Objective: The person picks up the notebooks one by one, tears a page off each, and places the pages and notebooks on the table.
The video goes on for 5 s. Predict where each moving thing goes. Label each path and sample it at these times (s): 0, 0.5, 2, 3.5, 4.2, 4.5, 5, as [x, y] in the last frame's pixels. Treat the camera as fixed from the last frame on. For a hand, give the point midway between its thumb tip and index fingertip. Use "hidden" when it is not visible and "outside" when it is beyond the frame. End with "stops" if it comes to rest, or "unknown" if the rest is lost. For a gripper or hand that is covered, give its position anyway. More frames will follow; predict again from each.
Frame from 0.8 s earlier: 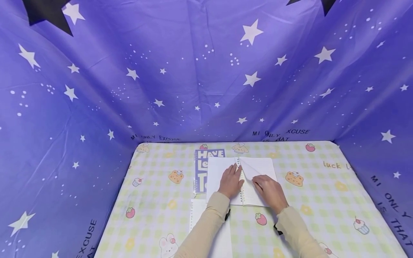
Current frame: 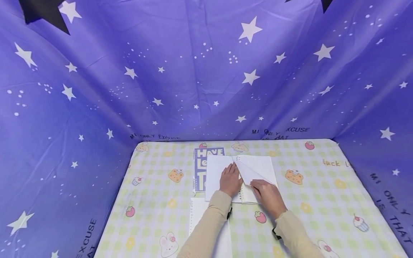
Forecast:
spiral notebook with pale lavender cover: [240, 179] [241, 179] [240, 174] [241, 169] stops
white notebook page with punched edge: [252, 178] [252, 180] [252, 186] [257, 208] [260, 219] [264, 227] [261, 220]
right hand: [258, 185] [259, 190] [268, 197] [276, 225] [278, 236] [277, 237] [277, 219]

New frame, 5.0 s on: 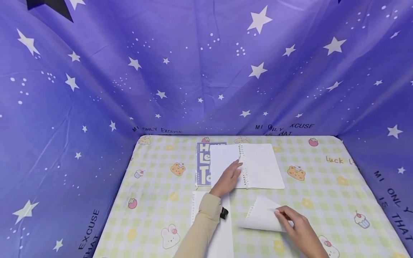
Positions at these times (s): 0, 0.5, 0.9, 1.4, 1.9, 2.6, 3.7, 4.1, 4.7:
white notebook page with punched edge: [264, 216] [262, 202] [267, 195] [269, 199] [267, 212] [265, 224] [265, 226] stops
left hand: [247, 167] [246, 187] [251, 196] [255, 204] [252, 213] [250, 216] [241, 200] [233, 189] [225, 179]
right hand: [281, 214] [283, 196] [288, 185] [293, 179] [286, 187] [282, 199] [280, 192] [271, 187] [254, 185]

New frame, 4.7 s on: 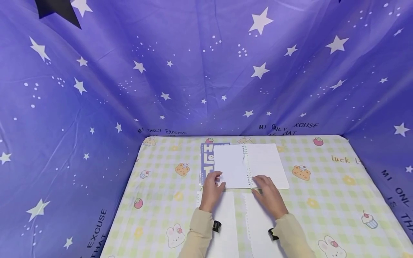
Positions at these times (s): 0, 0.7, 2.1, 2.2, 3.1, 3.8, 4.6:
left hand: [229, 179] [222, 176] [221, 175] [221, 175] [224, 173] [229, 171] [240, 166]
right hand: [259, 185] [255, 183] [255, 184] [255, 184] [248, 183] [247, 182] [246, 178]

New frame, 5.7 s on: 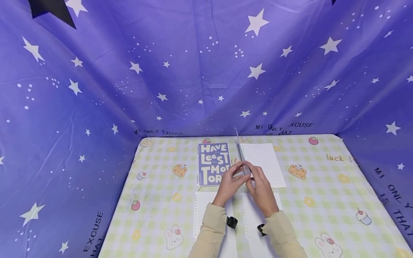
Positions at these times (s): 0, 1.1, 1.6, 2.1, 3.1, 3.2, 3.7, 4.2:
left hand: [252, 169] [261, 177] [260, 179] [260, 179] [263, 182] [263, 182] stops
right hand: [253, 171] [268, 171] [274, 171] [274, 172] [285, 176] [286, 176] [288, 180] [288, 182]

